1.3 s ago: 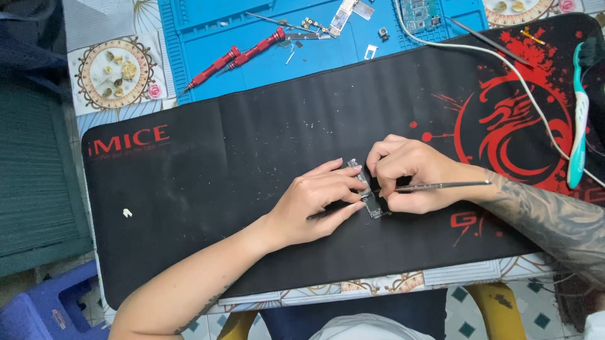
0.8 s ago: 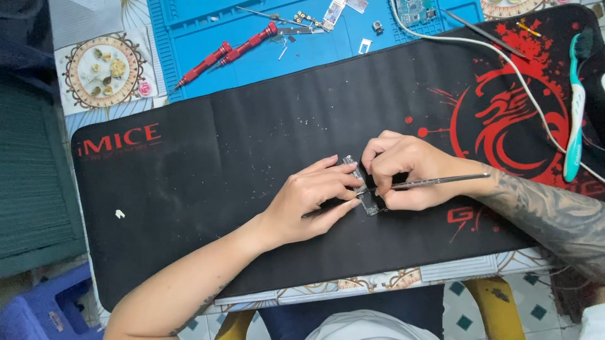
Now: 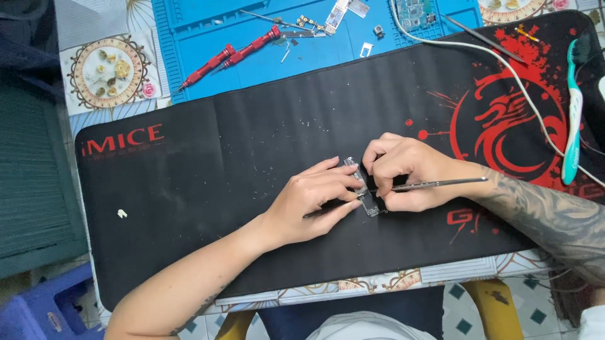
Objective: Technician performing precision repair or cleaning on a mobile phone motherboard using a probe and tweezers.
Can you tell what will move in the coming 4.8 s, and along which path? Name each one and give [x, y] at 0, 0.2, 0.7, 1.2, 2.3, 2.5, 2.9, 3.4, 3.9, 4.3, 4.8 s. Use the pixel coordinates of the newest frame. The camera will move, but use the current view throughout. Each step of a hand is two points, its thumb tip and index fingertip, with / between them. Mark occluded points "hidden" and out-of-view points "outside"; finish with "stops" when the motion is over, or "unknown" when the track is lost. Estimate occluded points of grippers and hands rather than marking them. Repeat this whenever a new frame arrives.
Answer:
thin black probe tool: [328, 208] [329, 208] [328, 208] [327, 208] [328, 207] [328, 206] [327, 208] [324, 215] [316, 211] [318, 207] [322, 205]
left hand: [357, 202]/[356, 202] [357, 203]/[357, 201] [357, 204]/[358, 201] [358, 203]/[357, 201] [359, 202]/[358, 199] [358, 202]/[356, 200] [356, 204]/[355, 200] [357, 209]/[355, 205] [354, 201]/[350, 199] [350, 200]/[344, 203] [349, 199]/[343, 205]
right hand: [380, 194]/[389, 202] [381, 195]/[390, 203] [380, 194]/[391, 203] [382, 193]/[392, 202] [381, 191]/[392, 198] [380, 192]/[391, 199] [377, 188]/[387, 196] [371, 182]/[374, 186] [372, 183]/[379, 186] [373, 187]/[387, 193] [369, 192]/[384, 199]

